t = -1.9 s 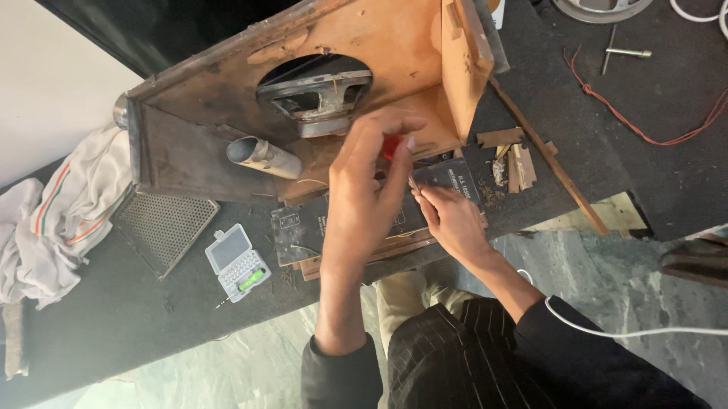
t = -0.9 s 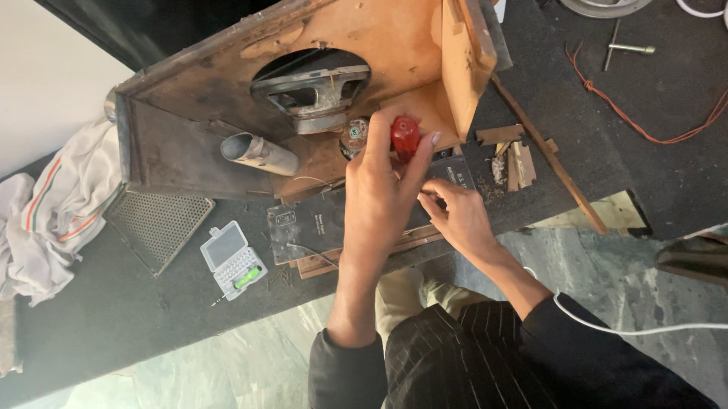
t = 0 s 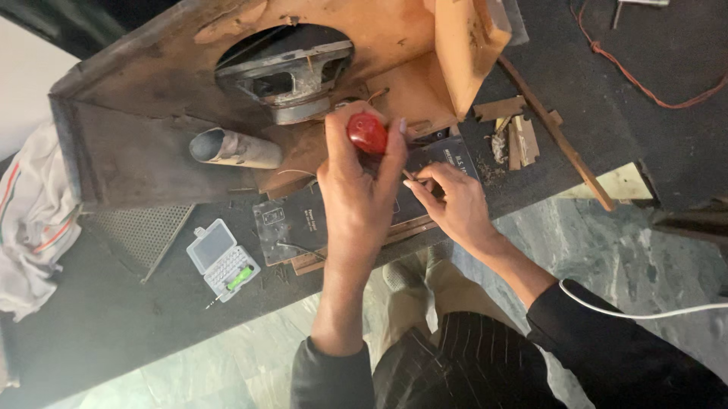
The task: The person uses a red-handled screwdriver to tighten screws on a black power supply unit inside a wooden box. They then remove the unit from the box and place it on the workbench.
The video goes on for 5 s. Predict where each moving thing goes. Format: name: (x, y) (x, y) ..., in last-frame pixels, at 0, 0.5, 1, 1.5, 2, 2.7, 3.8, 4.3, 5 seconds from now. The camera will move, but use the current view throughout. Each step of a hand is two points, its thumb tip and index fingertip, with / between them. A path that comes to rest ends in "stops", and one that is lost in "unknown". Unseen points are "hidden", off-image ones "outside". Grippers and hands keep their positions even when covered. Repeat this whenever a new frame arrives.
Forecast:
red-handled screwdriver: (377, 143) (367, 146) (361, 140) (339, 182) (298, 198) (289, 274) (273, 241) (258, 240) (268, 251)
left hand: (398, 128)/(368, 110) (389, 138)/(363, 117) (387, 135)/(360, 117) (358, 177)/(341, 160) (293, 213)/(275, 185) (265, 306)/(254, 285) (259, 259)/(259, 242) (246, 257)/(248, 247) (248, 262)/(259, 249)
right hand: (410, 184)/(418, 176) (406, 180)/(416, 174) (406, 199)/(417, 184) (402, 207)/(419, 172) (340, 214)/(338, 200) (364, 220)/(358, 204) (343, 211)/(339, 193) (341, 200)/(351, 177) (367, 193)/(374, 180)

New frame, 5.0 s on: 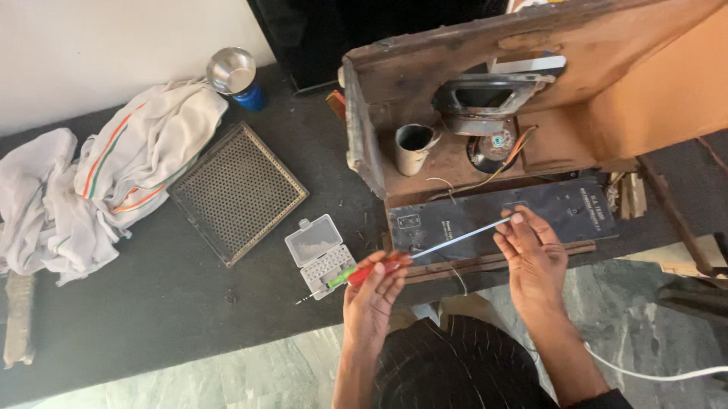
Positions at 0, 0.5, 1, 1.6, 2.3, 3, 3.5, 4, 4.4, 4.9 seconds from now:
red-handled screwdriver: (409, 258) (431, 256) (448, 272) (412, 291) (356, 293) (312, 276) (295, 239) stops
left hand: (377, 266)/(384, 255) (394, 269)/(401, 257) (412, 283)/(415, 273) (375, 303)/(383, 298) (322, 299)/(332, 292) (287, 292)/(299, 287) (343, 280)/(351, 271) (399, 268)/(387, 254) (411, 273)/(392, 270) (395, 269)/(383, 260)
right hand: (519, 221)/(520, 211) (546, 217)/(542, 207) (548, 230)/(542, 216) (517, 238)/(511, 226) (468, 258)/(463, 253) (362, 275)/(357, 258) (363, 277)/(360, 257) (493, 266)/(510, 255) (565, 253)/(568, 258) (602, 243)/(595, 240)

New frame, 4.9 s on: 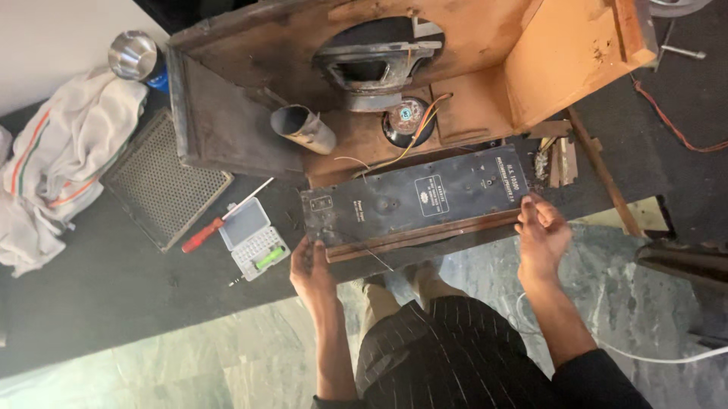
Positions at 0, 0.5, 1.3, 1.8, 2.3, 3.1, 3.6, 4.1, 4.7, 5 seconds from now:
black power supply panel with white lettering: (415, 198) (412, 202) (338, 234) (312, 239) (338, 224) (414, 216) (420, 226) (422, 228) stops
left hand: (319, 244)/(310, 236) (312, 257)/(308, 248) (244, 288)/(242, 272) (222, 286)/(216, 270) (245, 268)/(242, 253) (319, 261)/(306, 250) (319, 260)/(307, 255) (318, 260)/(310, 258) (292, 252)/(288, 246) (305, 227)/(296, 217)
right hand: (528, 201)/(525, 198) (524, 198)/(520, 193) (461, 230)/(457, 221) (430, 244)/(432, 233) (455, 230)/(458, 221) (520, 219)/(528, 204) (523, 222)/(525, 220) (514, 201)/(511, 238) (531, 189)/(559, 183) (533, 163)/(552, 148)

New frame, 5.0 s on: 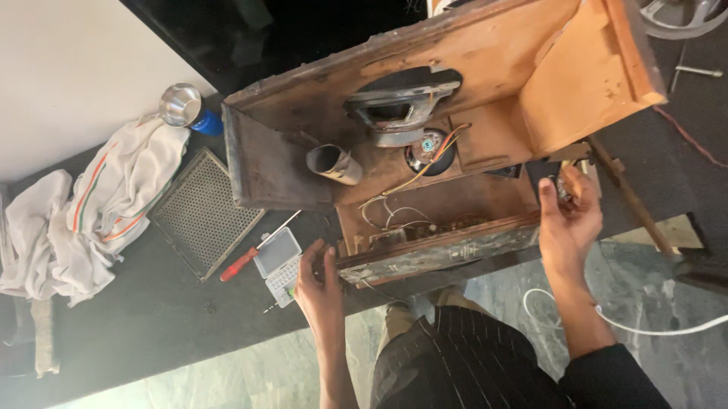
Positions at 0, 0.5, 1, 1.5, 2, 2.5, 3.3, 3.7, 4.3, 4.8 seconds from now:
wooden speaker box: (412, 119) (412, 119) (412, 119) (408, 116) (409, 116) (402, 105) (415, 127) (395, 105) (419, 96) (413, 97)
left hand: (329, 252)/(320, 243) (278, 241)/(271, 223) (293, 217)/(282, 216) (305, 215)/(293, 215) (303, 202)/(293, 212) (301, 188)/(292, 196) (312, 214)/(301, 218) (307, 209)/(295, 206) (340, 198)/(329, 188) (329, 210)/(325, 208)
right hand: (546, 184)/(564, 170) (568, 164)/(570, 148) (550, 159)/(561, 151) (528, 155)/(543, 149) (531, 147)/(543, 142) (543, 136)/(554, 133) (552, 126)/(561, 125) (569, 85)/(585, 89) (637, 66)/(652, 53) (578, 62)/(615, 47)

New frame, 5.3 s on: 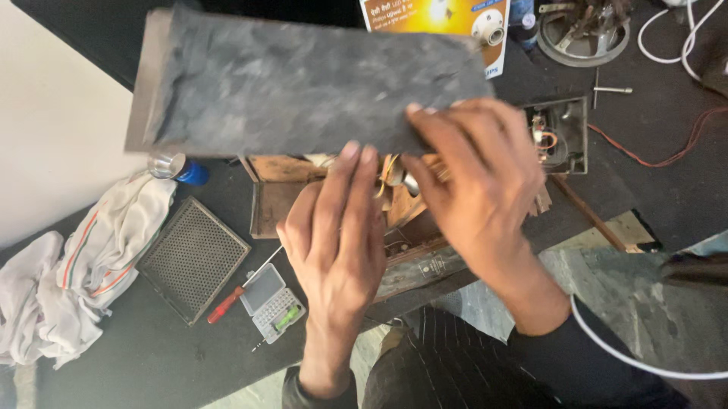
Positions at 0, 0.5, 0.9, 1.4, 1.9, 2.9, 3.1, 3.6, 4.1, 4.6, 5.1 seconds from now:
wooden speaker box: (324, 119) (272, 160) (283, 154) (285, 147) (293, 154) (285, 149) (282, 145) (280, 154) (276, 154) stops
black plastic cover with green circuit board: (552, 136) (552, 136) (552, 136) (552, 136) (552, 136) (478, 159) (520, 135) (495, 113) (511, 116) (509, 121) (504, 126)
left hand: (366, 196)/(356, 162) (320, 179)/(312, 151) (313, 176)/(306, 151) (299, 179)/(298, 157) (301, 185)/(293, 159) (295, 186)/(294, 164) (298, 184)/(295, 160) (304, 183)/(299, 158) (308, 180)/(301, 156) stops
right hand: (404, 150)/(419, 114) (634, 95)/(626, 89) (637, 135)/(632, 126) (561, 168)/(565, 150) (507, 221)/(533, 150) (431, 255)/(469, 171) (454, 229)/(515, 113) (470, 199)/(484, 63) (516, 187)/(508, 54) (515, 190)/(505, 59) (525, 189)/(505, 65)

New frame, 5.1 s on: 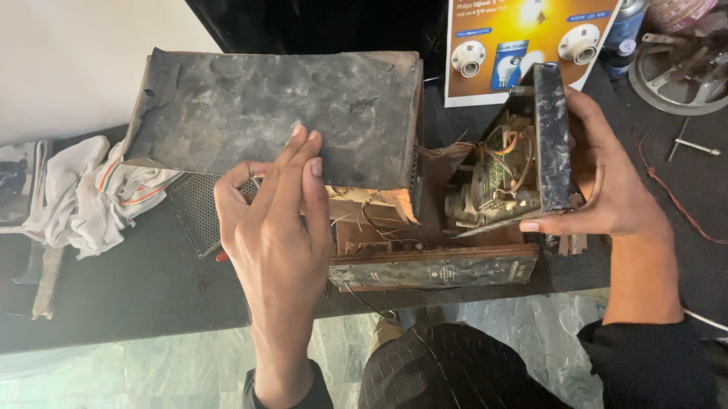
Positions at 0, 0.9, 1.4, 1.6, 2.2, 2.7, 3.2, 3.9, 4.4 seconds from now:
black plastic cover with green circuit board: (521, 159) (541, 155) (548, 152) (530, 156) (461, 145) (452, 145) (451, 143) (455, 138) (447, 148)
left hand: (311, 163)/(313, 140) (325, 168)/(320, 140) (329, 169)/(321, 141) (327, 172)/(321, 144) (322, 176)/(319, 149) (321, 178)/(319, 147) (320, 178)/(316, 149) (324, 179)/(319, 149) (327, 179)/(324, 149)
right hand: (536, 228)/(553, 95) (583, 223)/(583, 90) (587, 225)/(589, 91) (580, 222)/(564, 91) (458, 227)/(484, 97) (451, 221)/(478, 93) (450, 219)/(473, 86) (458, 208)/(474, 81) (453, 227)/(472, 96)

